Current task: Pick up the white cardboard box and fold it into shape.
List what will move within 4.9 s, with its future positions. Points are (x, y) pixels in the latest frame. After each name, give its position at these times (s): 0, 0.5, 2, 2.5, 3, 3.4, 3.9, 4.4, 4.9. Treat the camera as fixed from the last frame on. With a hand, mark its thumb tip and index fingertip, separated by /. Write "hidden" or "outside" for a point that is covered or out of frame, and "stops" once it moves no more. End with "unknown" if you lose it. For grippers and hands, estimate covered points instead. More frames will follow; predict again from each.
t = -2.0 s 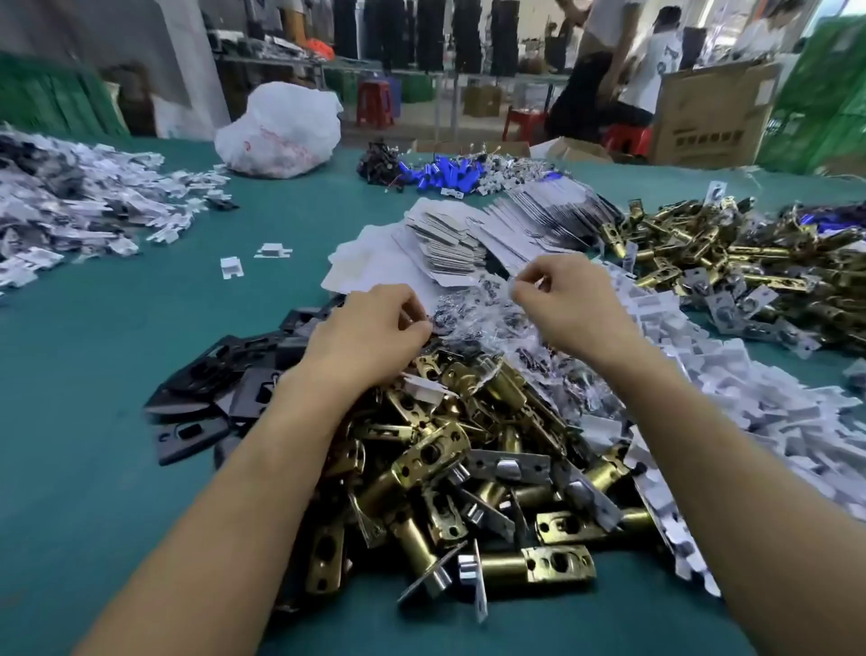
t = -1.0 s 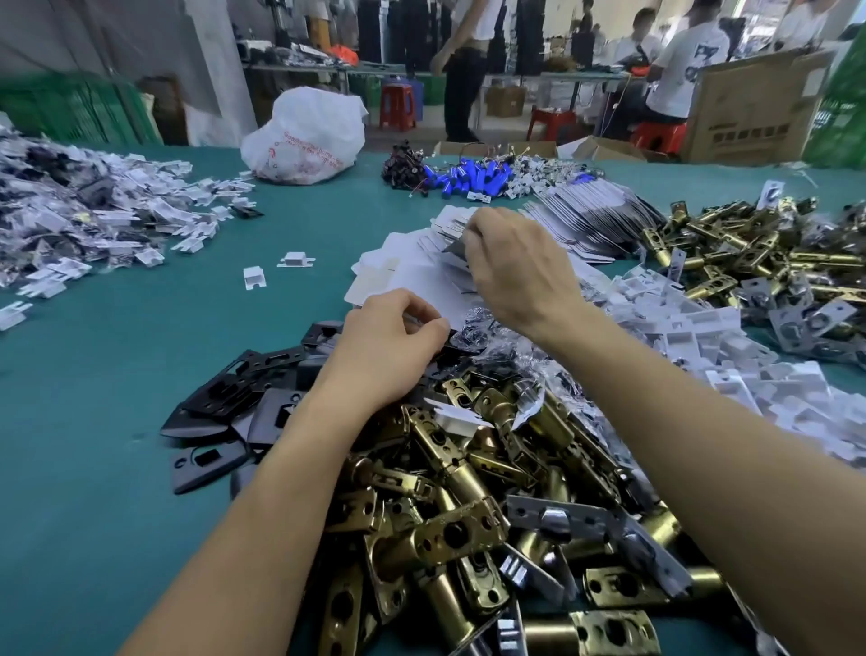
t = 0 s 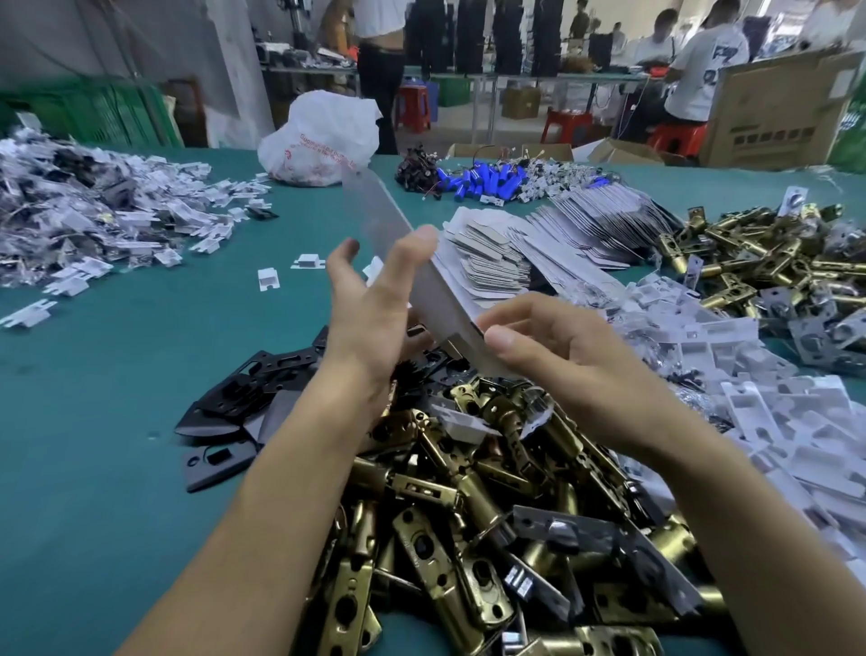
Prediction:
white cardboard box: (426, 287) (484, 298) (460, 297) (477, 304) (479, 326) (477, 336) (480, 341) (481, 335) (491, 334)
left hand: (429, 235)/(382, 230) (501, 290)/(470, 242) (513, 295)/(445, 219) (527, 297)/(473, 213) (536, 300)/(478, 226) (537, 316)/(505, 235) (546, 319)/(502, 231) (549, 327)/(494, 202) (564, 368)/(514, 201)
right hand: (486, 339)/(471, 335) (488, 368)/(480, 289) (479, 330)/(468, 291) (507, 328)/(539, 197) (544, 293)/(527, 277) (565, 268)/(585, 199) (554, 279)/(546, 247) (536, 276)/(534, 244) (548, 263)/(570, 262)

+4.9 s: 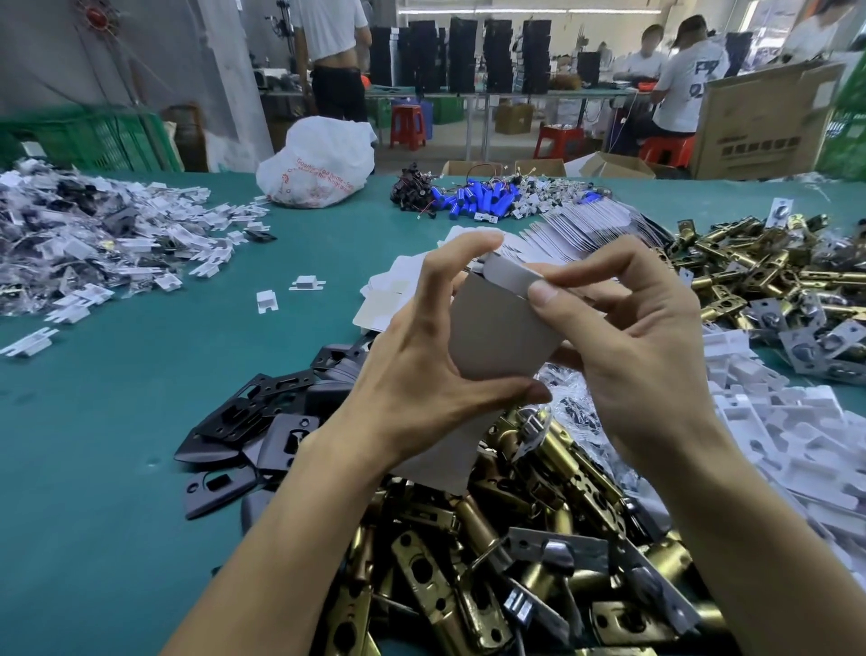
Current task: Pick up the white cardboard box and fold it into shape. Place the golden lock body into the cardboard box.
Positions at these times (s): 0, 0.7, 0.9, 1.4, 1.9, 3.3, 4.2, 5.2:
white cardboard box: (480, 358) (478, 359) (480, 360) (488, 363) (466, 363) (456, 347) (454, 301) (490, 339)
golden lock body: hidden hidden hidden hidden hidden hidden (551, 432) (614, 220)
left hand: (553, 389)/(499, 230) (543, 393)/(494, 234) (543, 394)/(499, 244) (543, 406)/(517, 240) (514, 361)/(472, 268) (520, 373)/(547, 300) (456, 325)/(445, 288) (509, 388)/(499, 350)
right hand: (533, 288)/(554, 288) (520, 293)/(525, 289) (522, 292)/(529, 289) (521, 286)/(526, 275) (490, 346)/(495, 279) (491, 330)/(497, 245) (533, 453)/(561, 461) (597, 215)/(622, 150)

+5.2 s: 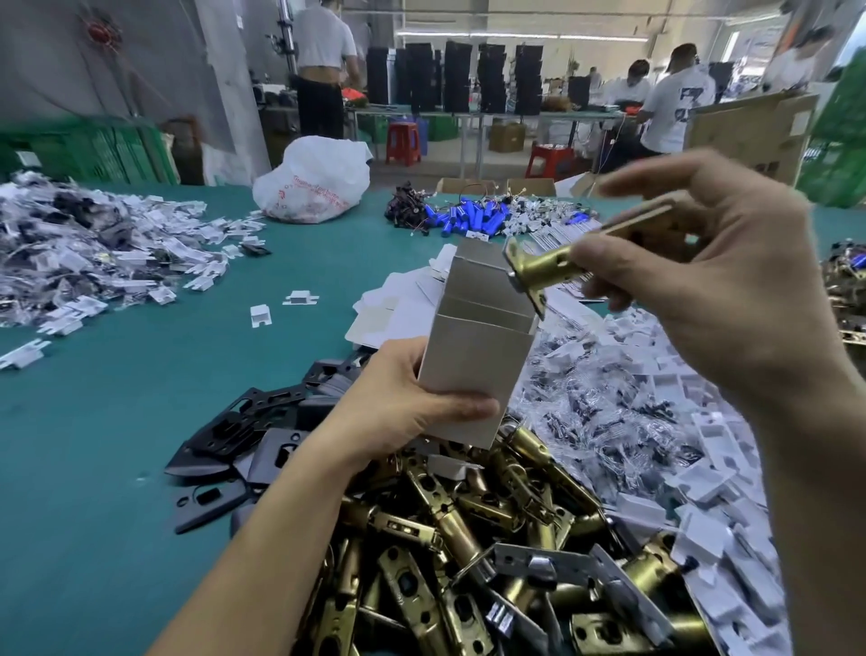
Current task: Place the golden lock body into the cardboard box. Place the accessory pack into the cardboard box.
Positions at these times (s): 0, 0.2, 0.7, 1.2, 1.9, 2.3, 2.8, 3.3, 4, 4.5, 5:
white cardboard box: (476, 358) (476, 360) (468, 362) (416, 310) (450, 331) (448, 341) (464, 354) (459, 343) (438, 333) (400, 315) (447, 337)
golden lock body: (589, 253) (535, 243) (478, 295) hidden hidden hidden hidden hidden hidden hidden hidden
small white plastic insert: hidden hidden hidden hidden (664, 362) (634, 293) (501, 266) (510, 274) (448, 252) (396, 245) hidden
left hand: (494, 407)/(485, 369) (493, 407)/(486, 372) (489, 403)/(481, 364) (458, 342)/(429, 317) (479, 375)/(468, 336) (484, 380)/(465, 344) (483, 393)/(470, 353) (476, 373)/(467, 343) (473, 385)/(458, 330) (454, 384)/(455, 345) (472, 392)/(467, 365)
right hand: (572, 249)/(595, 190) (516, 228)/(564, 172) (463, 264)/(475, 266) (555, 354)/(555, 366) (674, 382)/(673, 354) (633, 277)/(635, 279) (509, 235)/(515, 229) (496, 250)/(505, 258) (450, 224)/(461, 243) (400, 238)/(415, 245) (481, 266)/(488, 289)

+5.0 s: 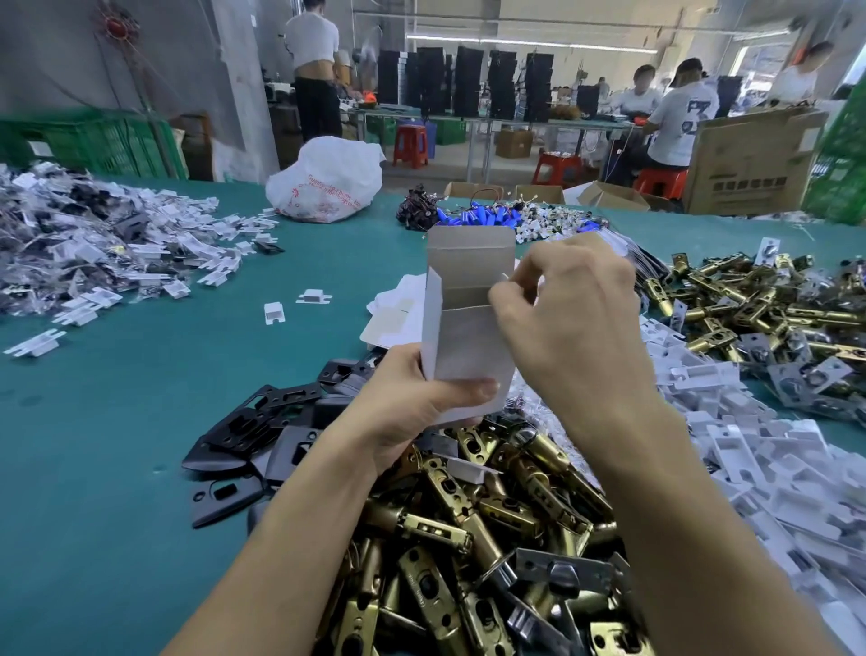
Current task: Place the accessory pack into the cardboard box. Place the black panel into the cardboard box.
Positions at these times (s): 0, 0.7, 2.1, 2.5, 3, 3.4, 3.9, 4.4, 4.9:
white cardboard box: (468, 341) (504, 328) (534, 310) (533, 312) (530, 312) (529, 311) (525, 324) (516, 333) (479, 356)
black strike plate: hidden hidden hidden hidden hidden (386, 401) (401, 343) (419, 318) (446, 259)
left hand: (492, 396)/(487, 369) (492, 400)/(500, 352) (381, 379)/(356, 369) (378, 386)/(377, 389) (406, 437)/(380, 409) (410, 416)/(373, 416) (397, 327)/(374, 333) (412, 302)/(404, 301) (431, 265)/(411, 258)
right hand: (509, 272)/(515, 295) (488, 380)/(479, 354) (531, 360)/(525, 329) (529, 358)/(522, 328) (529, 358)/(522, 327) (530, 360)/(523, 325) (527, 366)/(519, 334) (519, 373)/(516, 343) (495, 398)/(476, 365)

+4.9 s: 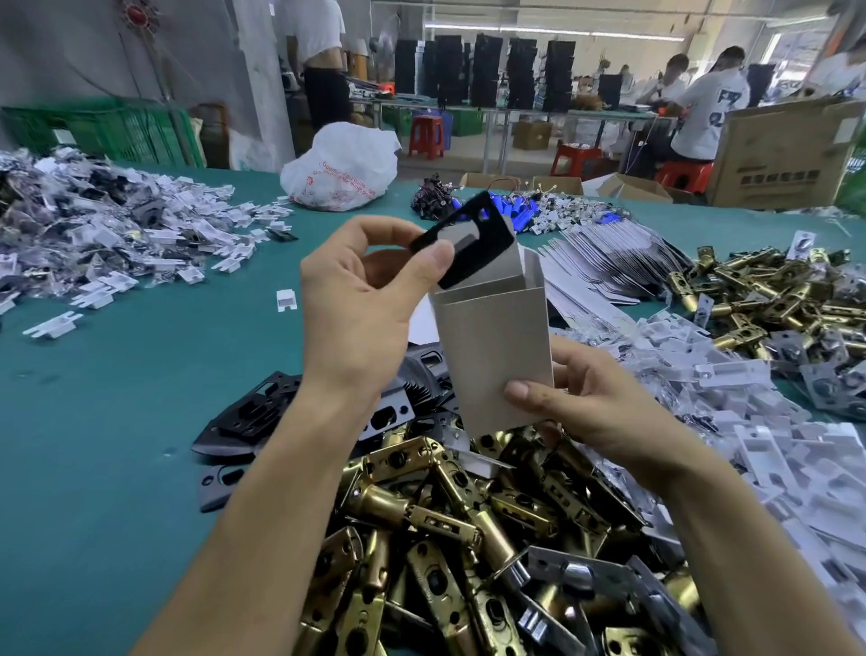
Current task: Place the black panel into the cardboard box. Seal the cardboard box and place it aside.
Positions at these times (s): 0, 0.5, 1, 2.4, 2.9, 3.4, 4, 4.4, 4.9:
white cardboard box: (495, 345) (495, 350) (504, 336) (489, 333) (521, 358) (515, 362) (513, 358) (530, 350) (533, 386)
black strike plate: (463, 241) (489, 284) hidden hidden hidden hidden hidden hidden hidden
clear bag of screws: hidden hidden hidden hidden (639, 250) (528, 299) hidden hidden hidden
left hand: (447, 248)/(427, 239) (462, 270)/(459, 279) (469, 262)/(468, 274) (504, 352)/(494, 320) (526, 380)/(520, 349) (516, 384)/(522, 353) (521, 354)/(522, 324) (528, 338)/(543, 310) (548, 359)/(521, 314)
right hand: (511, 389)/(491, 355) (512, 391)/(491, 359) (524, 381)/(499, 349) (601, 400)/(620, 371) (677, 237)/(679, 222) (535, 295)/(534, 289) (524, 331)/(512, 283) (566, 318)/(552, 281) (564, 352)/(547, 327)

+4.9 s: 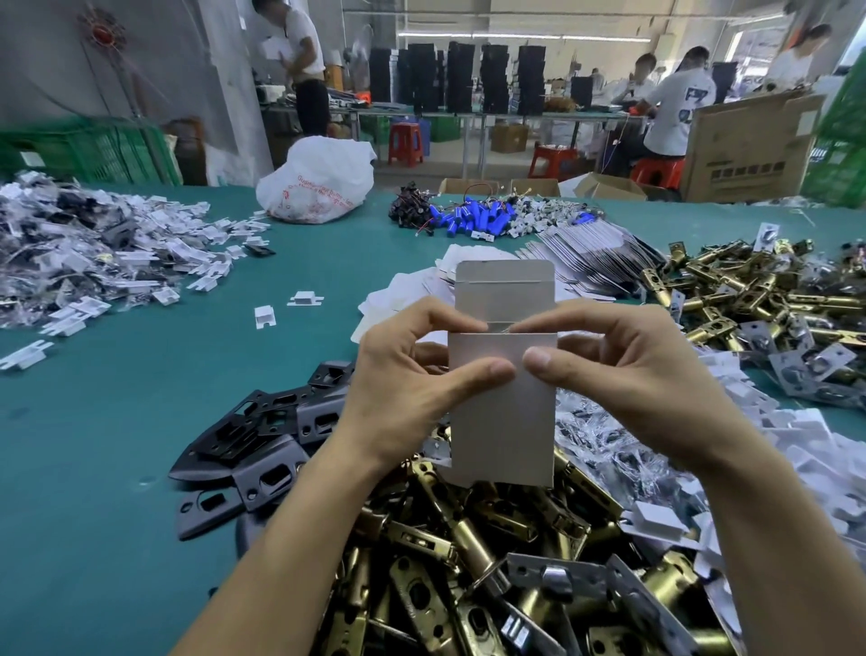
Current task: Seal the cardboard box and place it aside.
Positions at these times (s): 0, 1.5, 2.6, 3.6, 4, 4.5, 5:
white cardboard box: (502, 395) (513, 407) (509, 409) (509, 346) (318, 304) (259, 350) (256, 346)
left hand: (516, 367)/(486, 324) (501, 316)/(505, 308) (474, 319)/(482, 327) (519, 391)/(494, 334) (328, 308)/(314, 320) (250, 348)/(228, 347) (374, 342)/(353, 340)
right hand: (529, 360)/(512, 336) (544, 312)/(509, 297) (514, 331)/(521, 326) (559, 300)/(551, 280) (523, 331)/(524, 294) (508, 357)/(503, 349) (513, 357)/(505, 349)

